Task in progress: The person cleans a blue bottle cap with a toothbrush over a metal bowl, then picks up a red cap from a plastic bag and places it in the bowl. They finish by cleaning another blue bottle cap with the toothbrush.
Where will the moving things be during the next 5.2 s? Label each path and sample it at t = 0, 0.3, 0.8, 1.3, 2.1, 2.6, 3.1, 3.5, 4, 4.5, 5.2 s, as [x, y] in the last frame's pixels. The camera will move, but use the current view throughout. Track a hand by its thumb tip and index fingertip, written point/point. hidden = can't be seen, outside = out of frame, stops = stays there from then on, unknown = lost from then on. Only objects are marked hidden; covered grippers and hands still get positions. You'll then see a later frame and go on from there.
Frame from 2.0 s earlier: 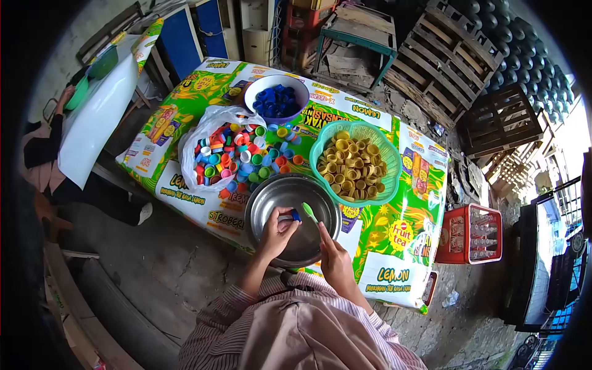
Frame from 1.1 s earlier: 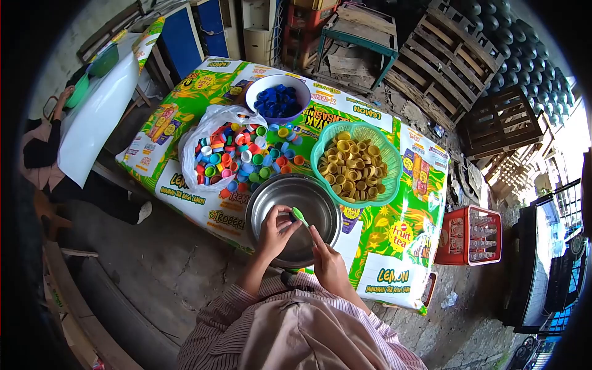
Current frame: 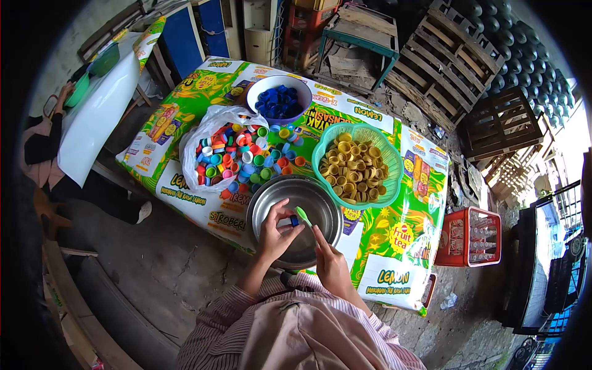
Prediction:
green and white toothbrush: [308, 229] [309, 230] [316, 226] [314, 227] [319, 226] [312, 228] [319, 224] [318, 224] [321, 222] [316, 229] [318, 230]
left hand: [302, 231]/[285, 197] [299, 229]/[278, 196] [301, 228]/[280, 195] [289, 221]/[287, 204] [292, 221]/[294, 213] [293, 221]/[292, 213] [294, 224]/[294, 212] [294, 222]/[293, 213] [298, 223]/[297, 208] [298, 223]/[288, 198] [296, 221]/[301, 209]

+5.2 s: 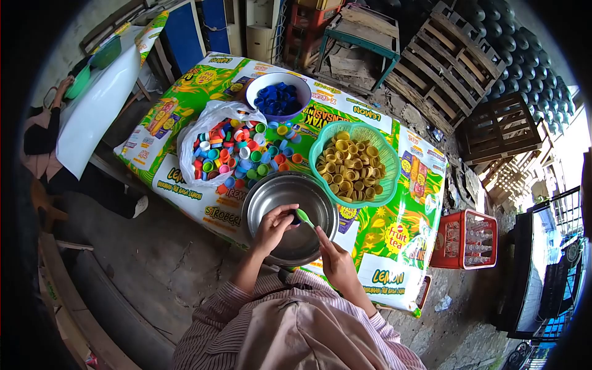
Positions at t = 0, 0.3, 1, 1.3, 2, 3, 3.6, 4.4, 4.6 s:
green and white toothbrush: [314, 227] [319, 224] [307, 229] [307, 224] [310, 217] [321, 226] [321, 221] [318, 222] [327, 219]
blue bottle cap: [295, 218] [296, 214] [295, 208] [292, 206] [289, 206] [286, 215] [295, 202] [290, 201] [289, 202]
left hand: [291, 218]/[297, 206] [292, 220]/[294, 202] [292, 216]/[296, 200] [284, 196]/[292, 206] [285, 193]/[290, 206] [286, 220]/[292, 206] [283, 201]/[296, 190] [285, 208]/[286, 190] [281, 206]/[287, 190]

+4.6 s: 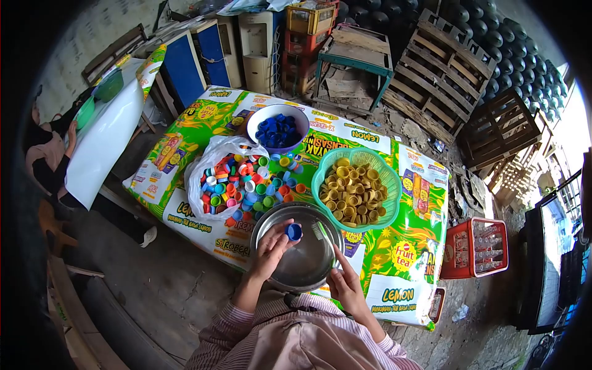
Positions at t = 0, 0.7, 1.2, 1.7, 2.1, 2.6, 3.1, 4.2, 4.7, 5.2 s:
green and white toothbrush: [330, 246] [322, 253] [318, 258] [317, 260] [316, 260] [329, 254] [333, 258] [318, 256] [315, 257] [314, 254]
blue bottle cap: [293, 232] [281, 169] hidden hidden hidden hidden hidden hidden hidden hidden
blue bottle cap: hidden hidden hidden hidden [222, 169] [296, 248] [294, 246] [308, 241] [300, 242] [299, 246]
left hand: [286, 237]/[291, 221] [281, 175]/[278, 162] [238, 185]/[236, 178] [231, 167]/[228, 161] [224, 175]/[220, 174] [297, 256]/[299, 243] [294, 254]/[297, 241] [303, 250]/[307, 234] [296, 247]/[301, 237] [297, 252]/[299, 236]
right hand: [331, 273]/[332, 248] [324, 276]/[326, 254] [323, 280]/[322, 256] [322, 284]/[322, 259] [322, 285]/[321, 260] [333, 279]/[335, 254] [336, 281]/[338, 258] [326, 279]/[324, 257] [325, 278]/[321, 258] [321, 276]/[319, 254]

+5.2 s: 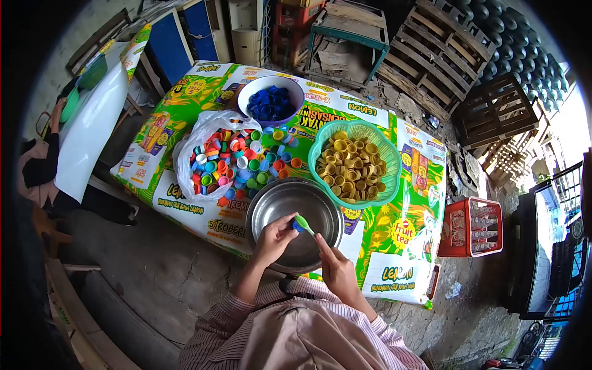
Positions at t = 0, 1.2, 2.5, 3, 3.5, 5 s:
left hand: [295, 232]/[297, 215] [296, 227]/[298, 217] [294, 230]/[299, 219] [295, 229]/[299, 218] [295, 229]/[297, 217] [291, 218]/[300, 224]
right hand: [322, 256]/[320, 234] [324, 256]/[327, 231] [327, 261]/[331, 237] [325, 264]/[326, 239] [326, 261]/[330, 235] [328, 257]/[324, 234]

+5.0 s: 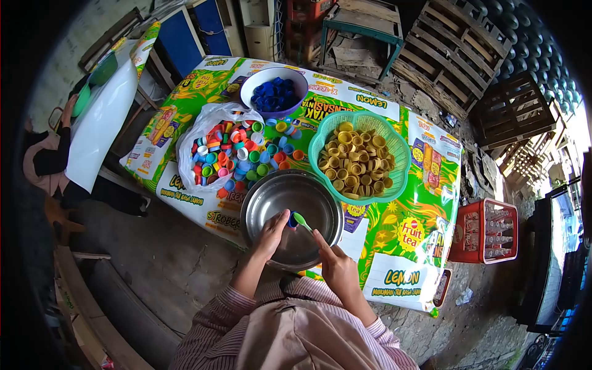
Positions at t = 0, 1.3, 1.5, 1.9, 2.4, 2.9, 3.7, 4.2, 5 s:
green and white toothbrush: [312, 231] [307, 234] [317, 230] [314, 231] [304, 229] [304, 231] [310, 223] [312, 227] [320, 219]
blue bottle cap: [292, 219] [291, 218] [299, 216] [298, 209] [284, 218] [285, 219] [298, 208] [279, 205] [281, 110]
left hand: [285, 212]/[296, 218] [291, 202]/[293, 223] [293, 205]/[300, 218] [292, 211]/[302, 209] [283, 204]/[283, 227] [283, 202]/[282, 229] [293, 204]/[298, 211] [284, 214]/[279, 195] [286, 114]/[276, 105]
right hand: [323, 255]/[318, 231] [322, 260]/[312, 233] [326, 256]/[323, 229] [316, 258]/[317, 229] [330, 254]/[306, 228] [321, 257]/[307, 230] [315, 246]/[319, 220] [322, 253]/[319, 228] [326, 245]/[326, 221]

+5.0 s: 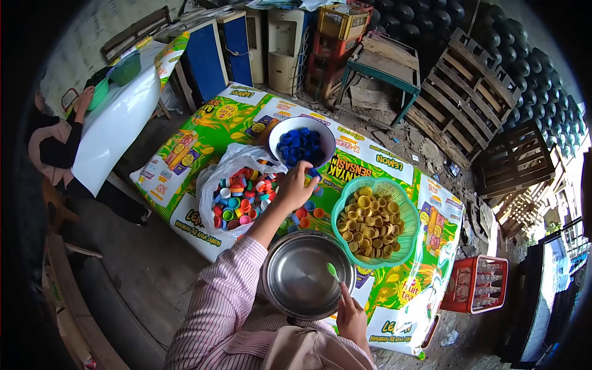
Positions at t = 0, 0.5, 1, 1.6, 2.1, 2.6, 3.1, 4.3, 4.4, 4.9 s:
green and white toothbrush: [339, 281] [333, 285] [330, 284] [334, 283] [325, 285] [326, 286] [339, 284] [335, 291] [325, 292] [331, 290]
blue bottle cap: hidden hidden hidden hidden [260, 183] [286, 199] [290, 243] [315, 273] [316, 273] [311, 276]
left hand: [317, 179]/[308, 167] [252, 179]/[250, 174] [271, 178]/[271, 174] [286, 187]/[286, 173] [266, 188]/[259, 176] [288, 207]/[284, 194] [290, 252]/[294, 231] [312, 279]/[314, 266] [312, 281]/[316, 268] [305, 281]/[312, 269]
right hand: [341, 303]/[344, 284] [336, 306]/[338, 286] [333, 304]/[334, 285] [336, 303]/[339, 284] [330, 304]/[331, 286] [332, 305]/[332, 288] [340, 304]/[345, 286] [336, 310]/[343, 292] [330, 312]/[332, 294] [333, 311]/[338, 292]

